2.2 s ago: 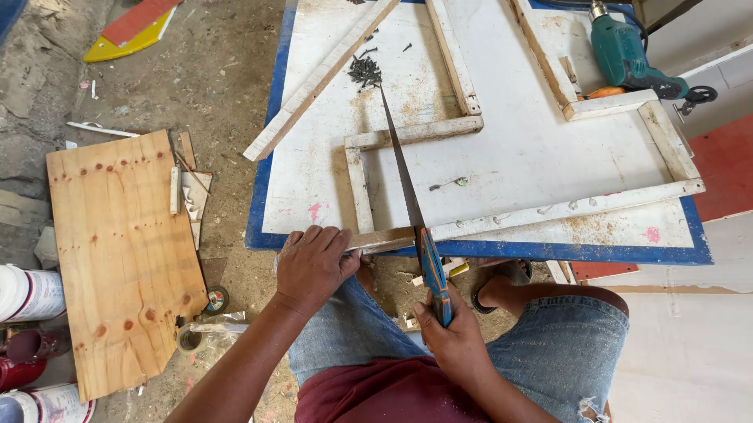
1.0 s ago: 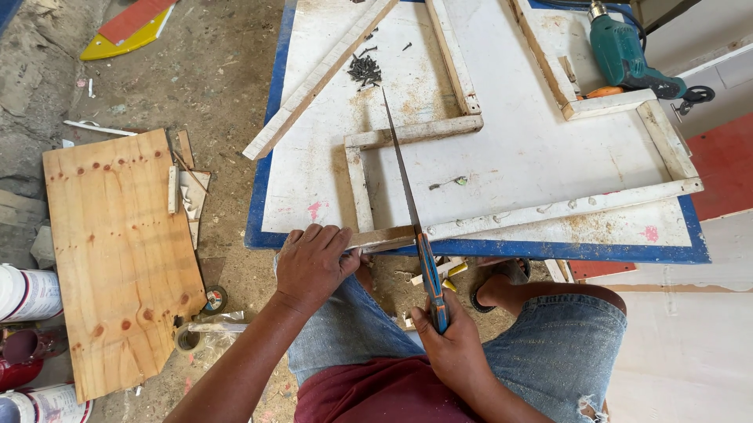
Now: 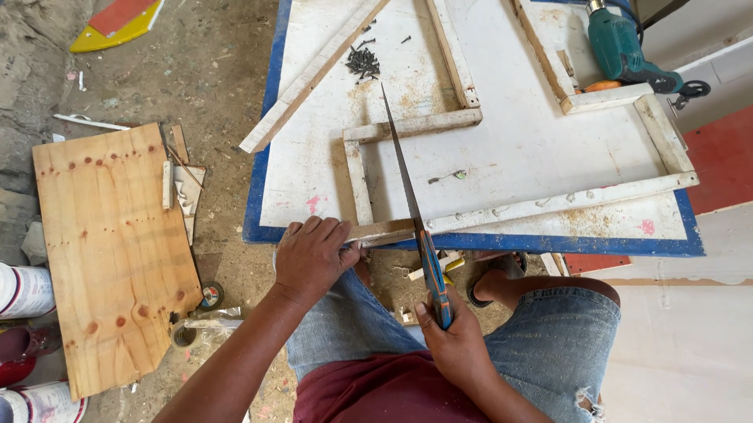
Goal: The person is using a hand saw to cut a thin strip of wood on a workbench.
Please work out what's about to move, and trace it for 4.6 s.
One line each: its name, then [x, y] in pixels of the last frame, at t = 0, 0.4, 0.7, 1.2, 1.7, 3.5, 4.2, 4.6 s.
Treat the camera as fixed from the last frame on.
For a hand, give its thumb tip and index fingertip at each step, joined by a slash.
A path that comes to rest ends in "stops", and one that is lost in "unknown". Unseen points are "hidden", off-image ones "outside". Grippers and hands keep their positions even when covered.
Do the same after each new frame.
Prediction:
hand saw with blue and orange handle: [420, 229] [423, 231] [420, 231] [420, 245] [423, 229] [434, 257] [419, 220] [422, 218]
short white wood strip: [358, 235] [329, 192] [313, 128] stops
left hand: [352, 243]/[345, 231] [324, 203]/[316, 189] [345, 179]/[356, 153] [408, 228]/[407, 222] [400, 220]/[404, 220] [414, 372]/[407, 357] [401, 224]/[395, 224] [402, 215]/[404, 217]
right hand: [417, 307]/[430, 317] [420, 302]/[430, 311] [420, 309]/[432, 319] [418, 324]/[432, 331] [423, 310]/[436, 315] [434, 336]/[445, 336] [417, 296]/[428, 306] [420, 292]/[434, 306]

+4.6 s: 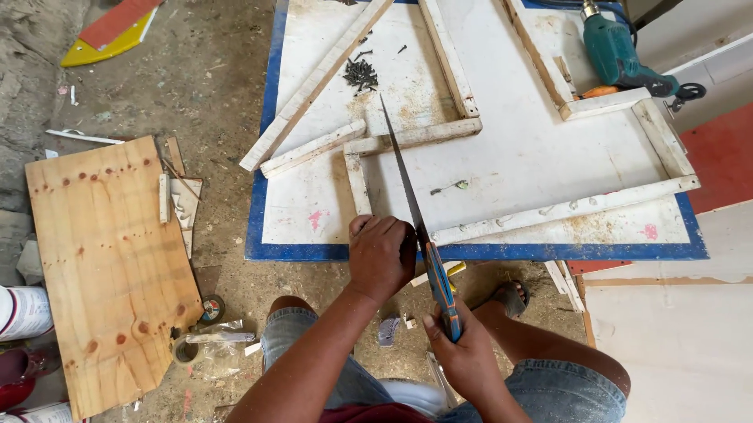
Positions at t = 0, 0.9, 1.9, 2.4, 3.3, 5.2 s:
hand saw with blue and orange handle: [425, 241] [433, 274] [440, 235] [496, 271] [616, 207] [485, 192]
T-shaped white panel with wooden frame: [518, 148] [518, 148] [516, 151] [516, 147] [498, 155] [481, 136]
left hand: [405, 239]/[407, 242] [403, 241]/[403, 247] [399, 238]/[401, 231] [417, 250]/[400, 230] [383, 249]/[356, 242] unknown
right hand: [425, 318]/[441, 332] [437, 368]/[444, 369] [434, 329]/[444, 336] [489, 353]/[492, 356] [545, 237]/[585, 217] [598, 48]/[639, 34]

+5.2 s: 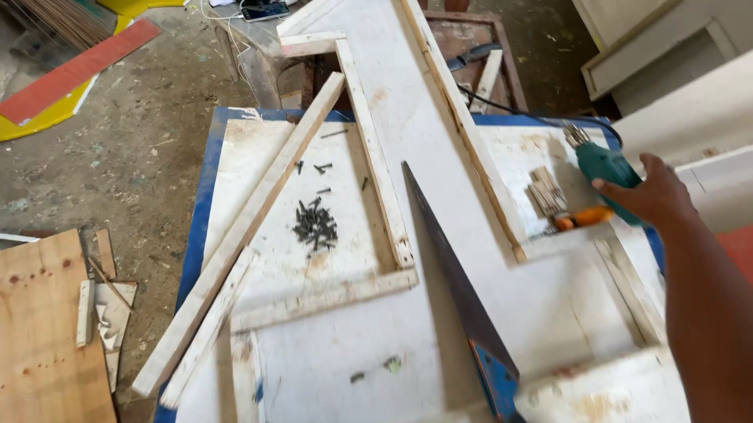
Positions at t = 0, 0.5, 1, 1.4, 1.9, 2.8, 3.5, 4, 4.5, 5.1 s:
hand saw with blue and orange handle: [473, 317] [473, 317] [473, 317] [487, 268] [455, 340] outside outside outside outside outside
T-shaped white panel with wooden frame: [468, 294] [468, 294] [468, 294] [493, 289] [499, 315] [507, 343] stops
teal electric drill: [614, 179] [559, 128] [548, 153] stops
right hand: [597, 183]/[639, 164] [527, 145]/[546, 97] [494, 231]/[511, 181] [522, 401]/[534, 345] outside outside outside outside outside outside

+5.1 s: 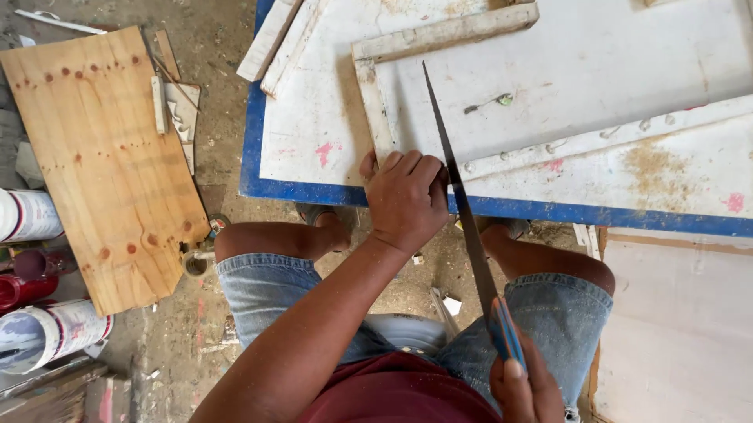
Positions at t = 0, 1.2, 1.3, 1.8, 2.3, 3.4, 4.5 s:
hand saw with blue and orange handle: [474, 244] [463, 212] [452, 167] [463, 204] hidden hidden [465, 246]
right hand: [510, 345]/[491, 302] [487, 300]/[472, 279] [477, 265]/[463, 244] [490, 294]/[472, 281] unknown

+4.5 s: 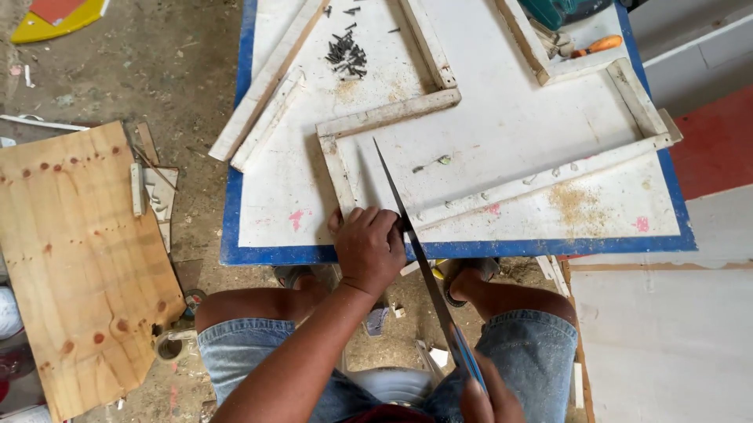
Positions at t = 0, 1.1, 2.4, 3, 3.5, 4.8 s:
hand saw with blue and orange handle: [432, 284] hidden [408, 197] [408, 203] [406, 198] [422, 248]

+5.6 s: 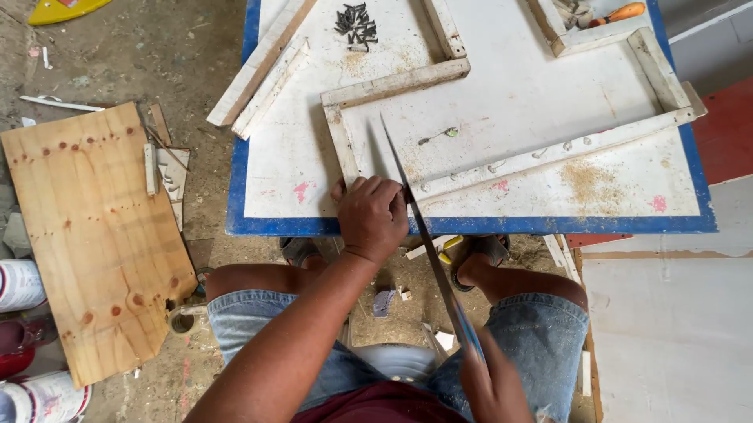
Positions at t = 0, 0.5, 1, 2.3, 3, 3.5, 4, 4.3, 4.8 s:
hand saw with blue and orange handle: [433, 261] [440, 288] [442, 284] [417, 218] [408, 195] [422, 237] [459, 323] [430, 254] [423, 249]
right hand: [465, 340]/[449, 319] [476, 370]/[463, 344] [476, 367]/[459, 336] [451, 308]/[439, 290] [440, 283]/[430, 265] [453, 321]/[441, 292] outside/[508, 396] [460, 372]/[464, 334] [453, 350]/[455, 310]

